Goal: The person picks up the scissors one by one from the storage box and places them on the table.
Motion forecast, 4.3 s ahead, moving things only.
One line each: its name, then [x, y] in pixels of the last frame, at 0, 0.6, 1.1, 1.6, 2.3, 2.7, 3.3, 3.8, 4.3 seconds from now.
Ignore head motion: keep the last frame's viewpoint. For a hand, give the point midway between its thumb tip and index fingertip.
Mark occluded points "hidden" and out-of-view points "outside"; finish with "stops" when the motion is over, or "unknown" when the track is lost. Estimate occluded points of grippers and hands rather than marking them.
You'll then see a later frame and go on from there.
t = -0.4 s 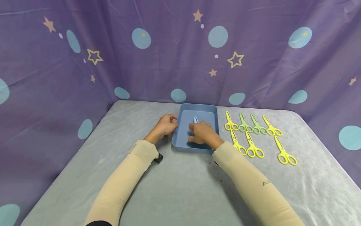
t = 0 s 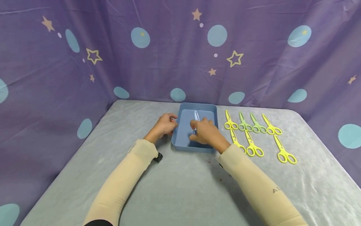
light blue scissors: [197, 120] [204, 121] [215, 121] [237, 123] [268, 137] [270, 145] [268, 144] stops
right hand: [188, 133] [196, 134] [206, 134] [228, 137] [257, 149] [262, 155] [259, 154] stops

